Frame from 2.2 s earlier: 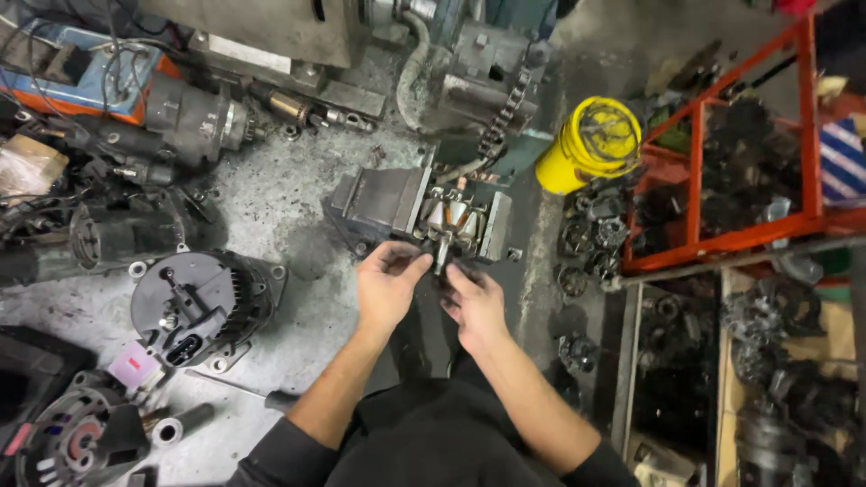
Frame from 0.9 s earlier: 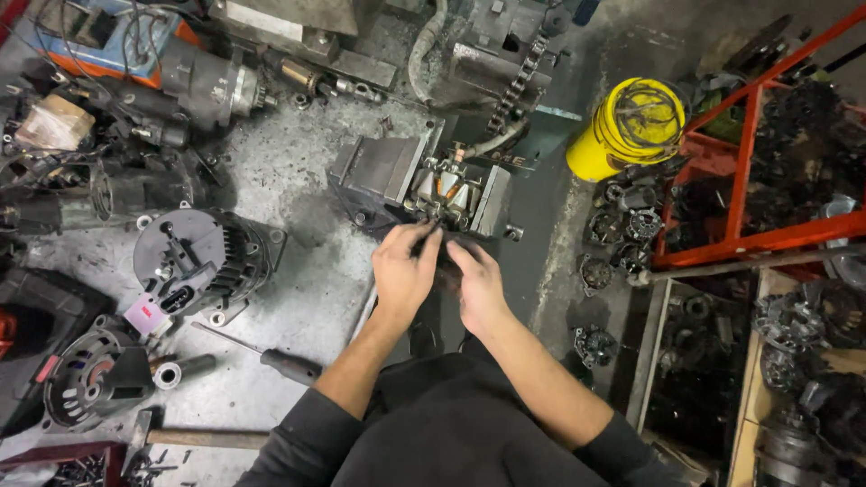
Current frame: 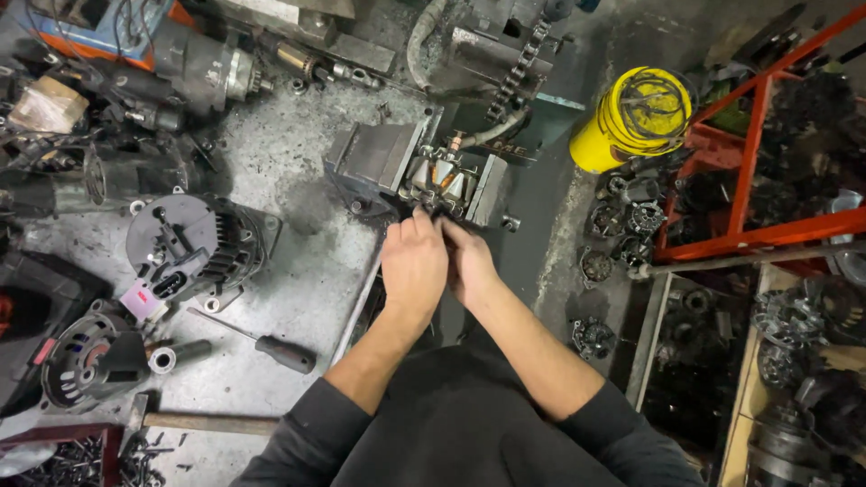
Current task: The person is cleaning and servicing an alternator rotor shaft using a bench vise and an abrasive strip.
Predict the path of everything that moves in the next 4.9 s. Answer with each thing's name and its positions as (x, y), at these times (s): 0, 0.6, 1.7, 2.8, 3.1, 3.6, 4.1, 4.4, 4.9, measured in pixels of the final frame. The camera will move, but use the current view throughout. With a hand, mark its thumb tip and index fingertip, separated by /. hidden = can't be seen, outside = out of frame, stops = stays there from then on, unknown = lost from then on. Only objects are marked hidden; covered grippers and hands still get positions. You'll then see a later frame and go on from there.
left hand: (436, 227)/(420, 216) (441, 216)/(422, 222) (457, 229)/(448, 233) (426, 209)/(435, 229) (432, 219)/(414, 228) (419, 201)/(435, 218) (435, 211)/(421, 222) (426, 201)/(434, 220) (430, 207)/(418, 217)
right hand: (446, 221)/(438, 228) (510, 278)/(504, 286) (526, 310)/(522, 316) (519, 310)/(512, 318) (514, 315)/(508, 323) stops

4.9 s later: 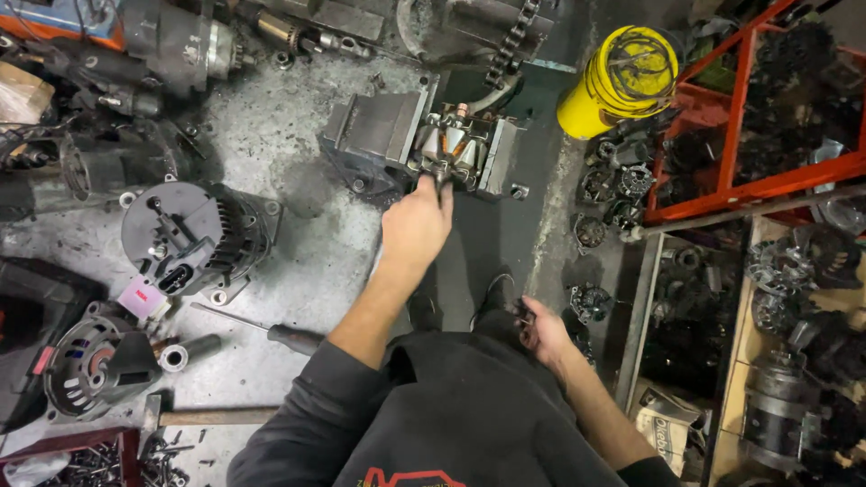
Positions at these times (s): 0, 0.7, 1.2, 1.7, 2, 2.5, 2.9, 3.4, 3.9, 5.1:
dark abrasive strip: (441, 187) (438, 197) (441, 198) (445, 203) (396, 271) (448, 259) (437, 236) (441, 209) (439, 197) (435, 238)
left hand: (449, 186)/(436, 197) (440, 182)/(448, 204) (450, 199)/(428, 208) (440, 191)/(449, 216) (393, 247)/(406, 270) (439, 258)/(442, 261) (416, 221)/(430, 226) (426, 202)/(424, 201) (424, 191)/(407, 191) (342, 189)/(338, 181)
right hand: (527, 299)/(520, 305) (535, 290)/(519, 299) (526, 300)/(515, 308) (516, 297)/(511, 306) (520, 291)/(516, 300) (442, 272)/(443, 253) (442, 248)/(442, 230) (450, 216)/(451, 221) (449, 198)/(449, 207) (451, 231)/(451, 234)

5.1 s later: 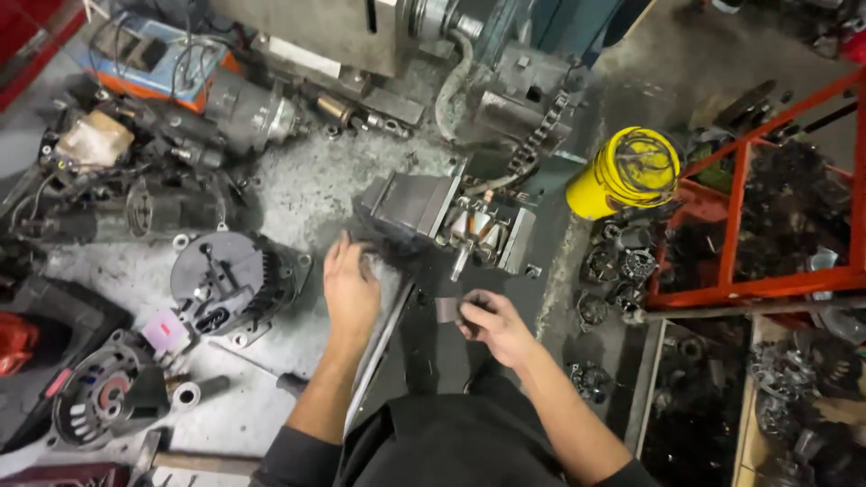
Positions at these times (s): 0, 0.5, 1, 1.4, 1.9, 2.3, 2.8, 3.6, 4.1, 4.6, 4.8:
alternator rotor: (476, 227) (476, 227) (476, 227) (476, 227) (476, 227) (476, 227) (476, 227) (476, 227) (451, 231) (468, 223) (460, 233)
dark abrasive strip: (449, 310) (456, 269) (397, 274) (449, 294) (443, 273) (446, 278) (444, 273) (354, 257) (294, 247) stops
steel vise handle: (533, 271) (533, 271) (533, 271) (533, 271) (533, 271) (533, 271) (533, 271) (533, 271) (523, 274) (531, 251) (539, 231)
left hand: (368, 260)/(366, 252) (446, 269)/(439, 265) (424, 271)/(416, 274) (441, 290)/(438, 290) (441, 257)/(430, 255) (441, 258)/(427, 265) (435, 257)/(418, 267) (369, 251)/(365, 228) (449, 270)/(432, 270) (468, 274)/(455, 267) (462, 281)/(451, 278)
right hand: (465, 304)/(464, 307) (466, 274)/(468, 282) (465, 303)/(465, 309) (464, 298)/(467, 288) (457, 295)/(458, 278) (448, 307)/(449, 289) (449, 306)/(445, 290) (468, 338)/(465, 320) (517, 274)/(511, 258) (530, 241)/(516, 236) (567, 215)/(546, 203)

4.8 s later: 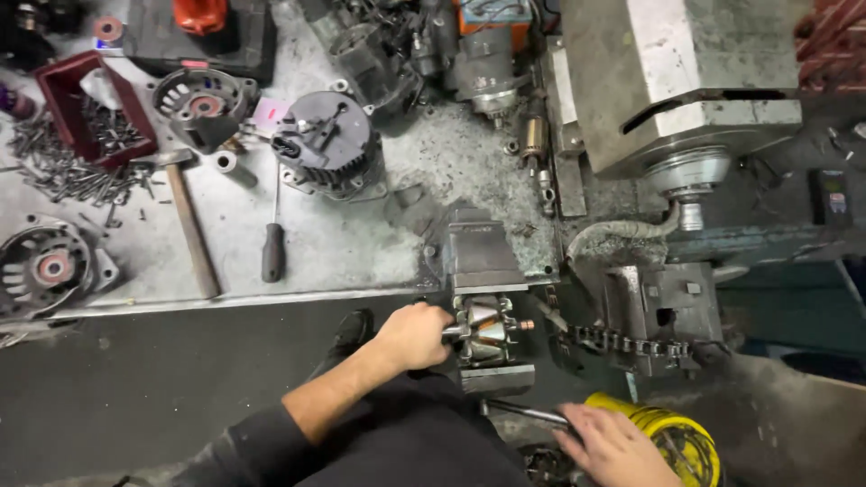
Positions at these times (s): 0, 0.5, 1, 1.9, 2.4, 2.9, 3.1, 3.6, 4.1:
alternator rotor: (484, 329) (496, 318) (506, 300) (532, 279) (531, 285) (516, 285) (516, 282) (519, 287) (512, 313)
steel vise handle: (528, 413) (490, 417) (483, 394) (452, 370) (447, 386) (447, 386) (447, 386) (447, 386) (545, 407)
left hand: (440, 351)/(440, 338) (432, 350)/(439, 312) (445, 340)/(447, 302) (477, 304)/(475, 281) (476, 311)/(482, 290) (466, 318)/(468, 306) (469, 309)/(470, 301) (465, 317)/(466, 306) (457, 335)/(462, 318)
right hand: (563, 439)/(564, 408) (483, 429)/(494, 405) (423, 429)/(432, 428) (529, 363)/(516, 354) unknown

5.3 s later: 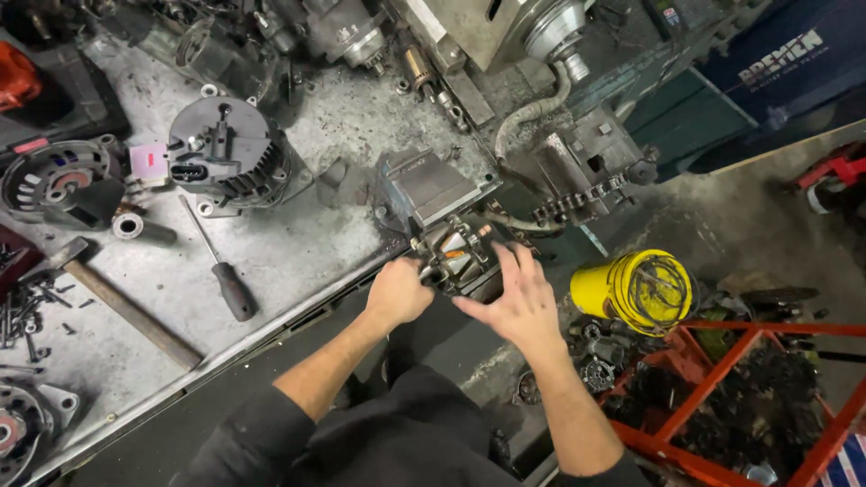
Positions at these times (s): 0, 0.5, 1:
alternator rotor: (455, 253) (386, 310) (350, 357)
left hand: (420, 289)/(421, 277) (365, 347)/(356, 333) (334, 398)/(331, 387)

